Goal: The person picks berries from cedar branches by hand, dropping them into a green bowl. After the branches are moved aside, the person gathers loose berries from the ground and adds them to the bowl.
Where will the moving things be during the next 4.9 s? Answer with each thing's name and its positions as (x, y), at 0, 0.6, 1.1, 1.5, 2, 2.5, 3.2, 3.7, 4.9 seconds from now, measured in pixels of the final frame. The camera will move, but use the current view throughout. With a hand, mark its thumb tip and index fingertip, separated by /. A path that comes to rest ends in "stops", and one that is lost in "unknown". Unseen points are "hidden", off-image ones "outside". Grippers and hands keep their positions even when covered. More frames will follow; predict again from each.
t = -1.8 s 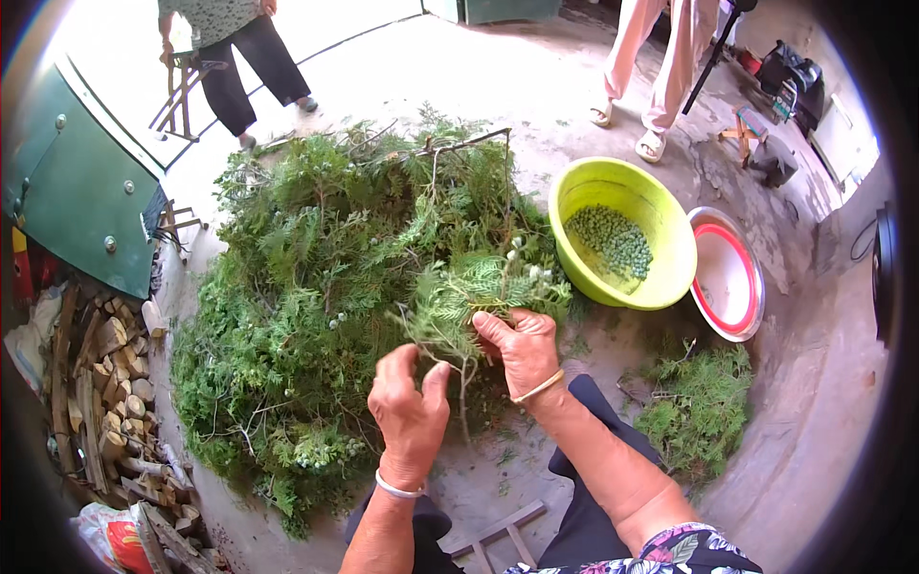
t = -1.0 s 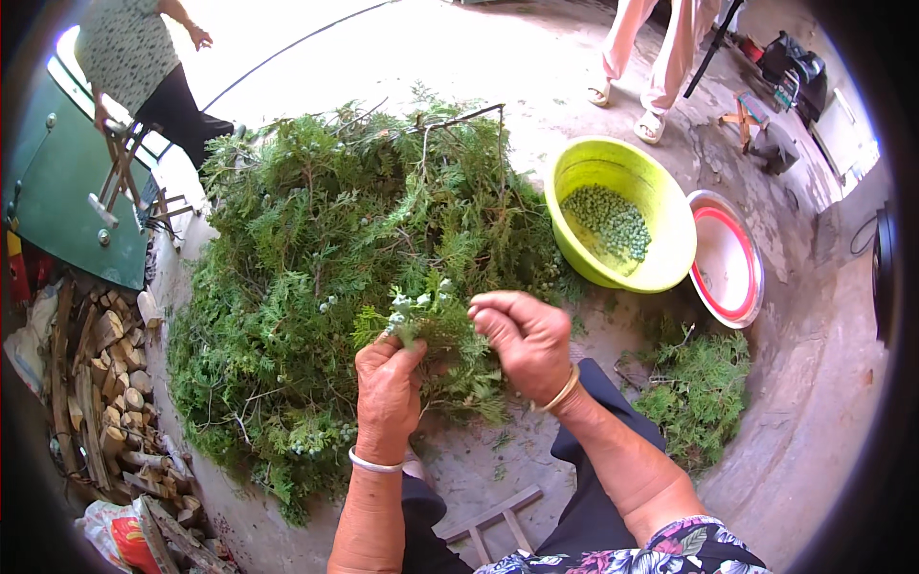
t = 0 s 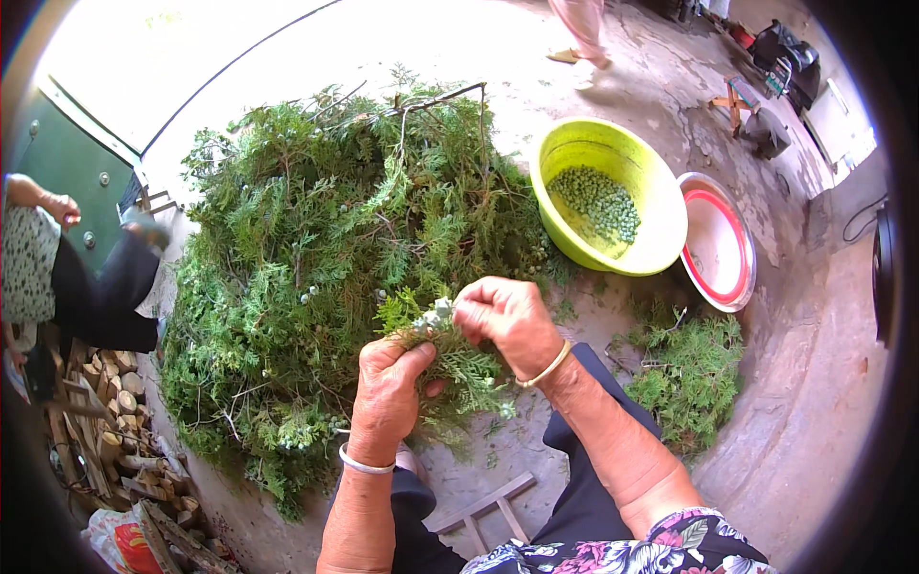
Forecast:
leafy cedar sprig: (438, 347) (439, 359) (431, 363) (433, 364) (422, 370) (422, 370) (407, 361) (403, 355) (450, 352)
handful of blue-green berries: hidden hidden hidden (481, 325) (477, 347) (472, 337) (466, 324) (521, 301) (642, 205)
left hand: (432, 346)/(445, 338) (443, 354)/(446, 362) (426, 356)/(423, 376) (438, 359)/(437, 372) (416, 370)/(419, 372) (419, 364)/(419, 375) (401, 346)/(406, 353) (395, 349)/(397, 354) (448, 357)/(447, 359)
right hand: (462, 310)/(460, 308) (449, 330)/(449, 321) (475, 297)/(476, 304) (445, 343)/(450, 336) (450, 325)/(445, 330) (460, 302)/(461, 311) (437, 332)/(444, 325) (504, 275)/(499, 272) (711, 200)/(673, 181)

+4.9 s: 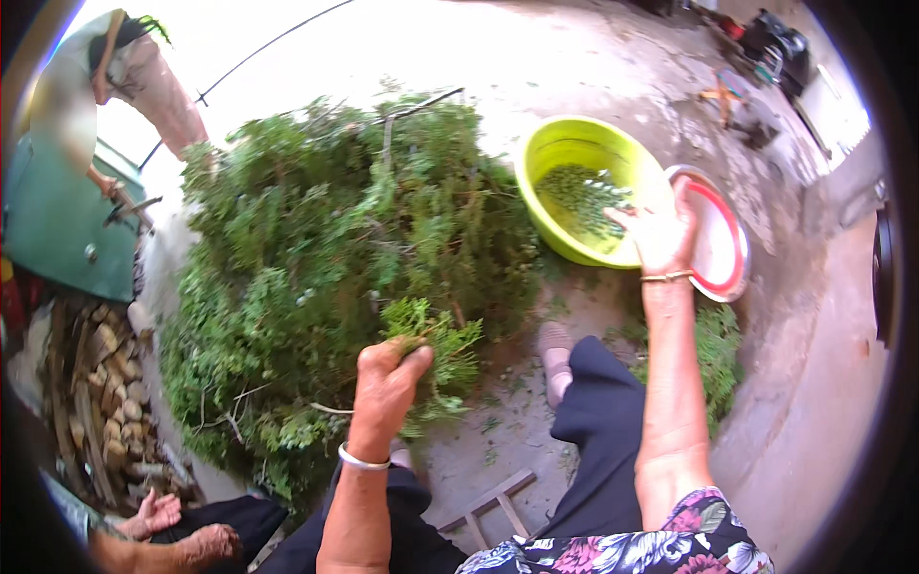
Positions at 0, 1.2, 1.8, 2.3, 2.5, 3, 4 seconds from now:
leafy cedar sprig: (428, 349) (403, 358) (419, 389) (401, 395) (383, 391) (421, 396) (399, 407)
left hand: (426, 354)/(426, 356) (325, 363)/(342, 356) (456, 495)/(441, 467) (424, 493)/(407, 468) (405, 487)/(383, 457) (447, 495)/(445, 480) (412, 496)/(389, 469)
right hand: (677, 187)/(639, 172) (456, 395)/(444, 401) (482, 425)/(477, 420) (563, 335)/(555, 329) (505, 410)/(498, 412) (457, 484)/(460, 474) (639, 235)/(629, 221)

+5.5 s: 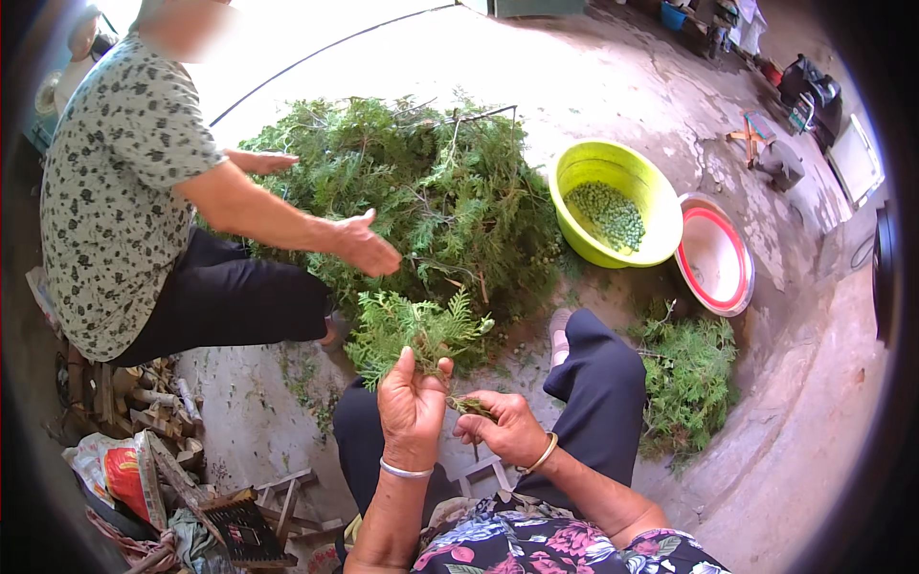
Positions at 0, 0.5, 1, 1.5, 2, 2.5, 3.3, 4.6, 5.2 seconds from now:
leafy cedar sprig: (416, 337) (668, 252) (683, 357) stops
left hand: (400, 350)/(408, 337) (473, 385)/(477, 375) (435, 364)/(432, 363) (430, 348)/(430, 352) (445, 362)/(426, 371) (437, 361)/(424, 369) (445, 365)/(425, 369) (433, 227)/(428, 221) (508, 189)/(500, 196)
right hand: (461, 419)/(450, 407) (680, 342)/(674, 333) (639, 336)/(645, 329) (576, 312)/(580, 301) (543, 321)/(548, 303) (533, 341)/(543, 329) (534, 298)/(547, 281) (532, 266)/(535, 267) (610, 252)/(607, 248)

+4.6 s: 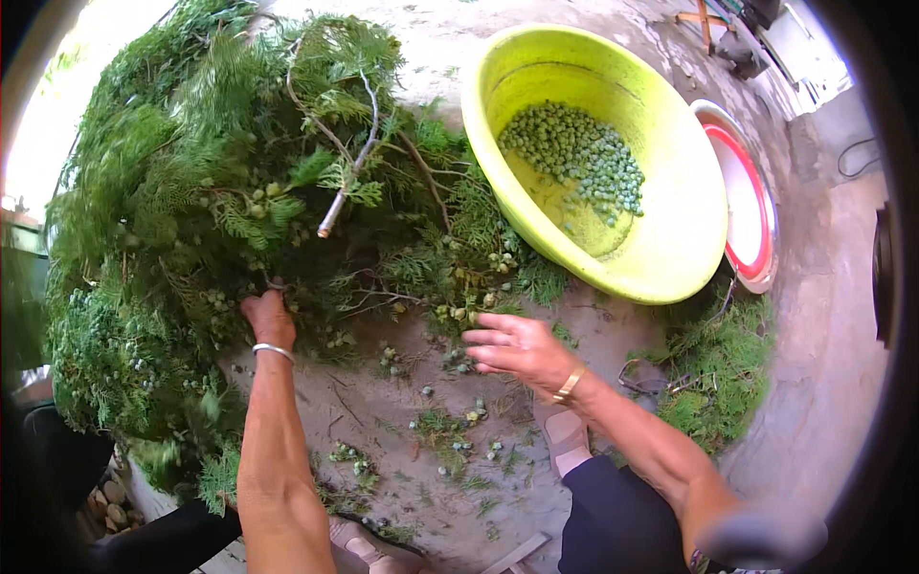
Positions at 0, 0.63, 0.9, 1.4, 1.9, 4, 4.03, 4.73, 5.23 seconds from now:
green plastic bowl: (595, 162) (594, 160) (597, 160) (596, 169) (604, 166) (575, 176) stops
large forked cedar branch: (337, 136) (337, 117) (286, 132) (182, 52) (265, 50) (244, 141) stops
cluster of yellow-green berries: hidden hidden hidden hidden hidden (404, 345) (404, 345) (390, 324) (590, 168)
left hand: (280, 284)/(271, 274) (376, 180)/(363, 202) (337, 213)/(338, 245) (226, 125)/(231, 158) (339, 112)/(319, 74) (404, 354)/(384, 321) (406, 356)/(385, 323) (378, 310)/(390, 308) (446, 192)/(437, 187)
right hand: (481, 354)/(480, 320) (636, 271)/(616, 252) (656, 270)/(638, 249) (642, 282)/(625, 264) (664, 266)/(645, 245) (574, 335)/(556, 343) (578, 336)/(560, 344) (591, 350)/(575, 355) unknown

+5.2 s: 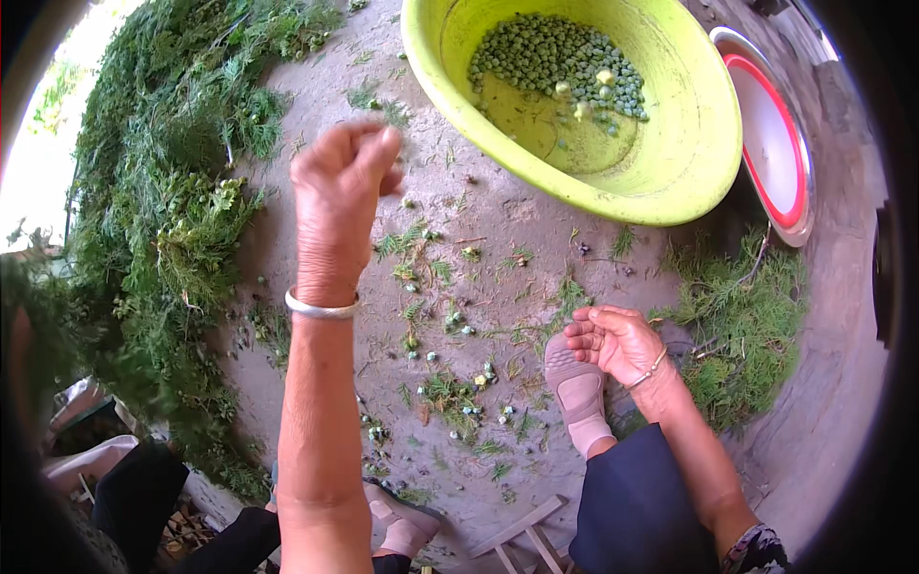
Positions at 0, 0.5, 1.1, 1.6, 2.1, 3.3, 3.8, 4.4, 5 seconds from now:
handful of green berries: hidden hidden (373, 301) (390, 321) (406, 341) (538, 322) hidden hidden hidden
tiny cedar twig: hidden hidden hidden hidden hidden hidden (325, 273) (325, 273) (497, 355)
left hand: (394, 144)/(390, 136) (378, 219)/(381, 215) (362, 283)/(372, 292) (401, 274)/(398, 273) (376, 334)/(405, 329) (531, 327)/(538, 315) (504, 375)/(501, 381) (302, 267)/(296, 268) (479, 361)/(474, 354)

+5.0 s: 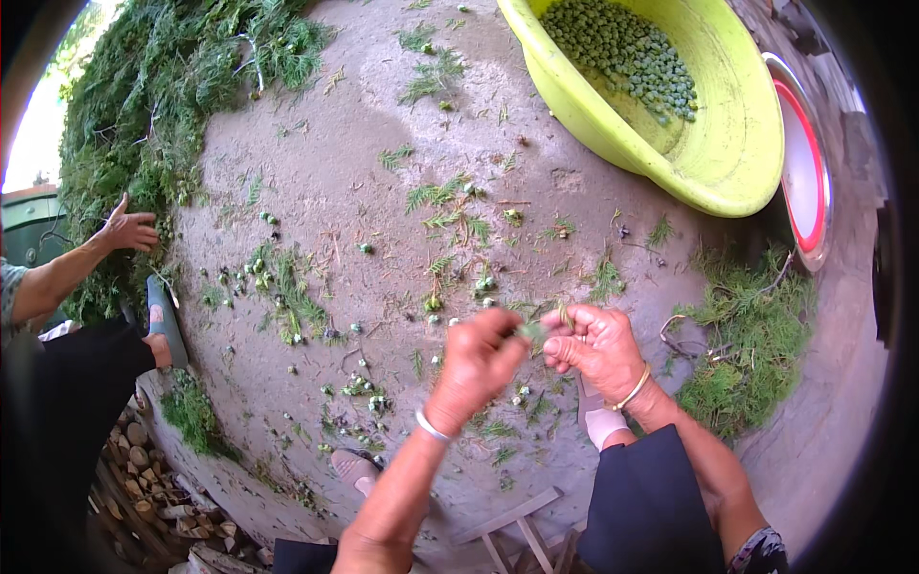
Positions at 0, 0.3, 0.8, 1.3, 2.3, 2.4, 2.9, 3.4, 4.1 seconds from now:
handful of green berries: hidden hidden (481, 388) hidden hidden hidden (462, 324) (695, 47) hidden
tiny cedar twig: (543, 326) (560, 334) (565, 325) (581, 317) (591, 315) (590, 314) (592, 308) (610, 302) (613, 299)
left hand: (517, 331)/(513, 324) (544, 370)/(534, 366) (482, 387)/(495, 372) (367, 243)/(361, 248) (483, 297)/(484, 283) (485, 302)/(488, 292) (445, 297)/(456, 296) (544, 51)/(533, 54) (462, 192)/(461, 187)
right hand: (548, 341)/(548, 320) (546, 365)/(554, 362) (560, 340)/(566, 363) (572, 332)/(580, 345) (576, 332)/(582, 342) (576, 329)/(583, 342) (577, 327)/(586, 336) (591, 324)/(595, 328) (596, 321)/(598, 323)

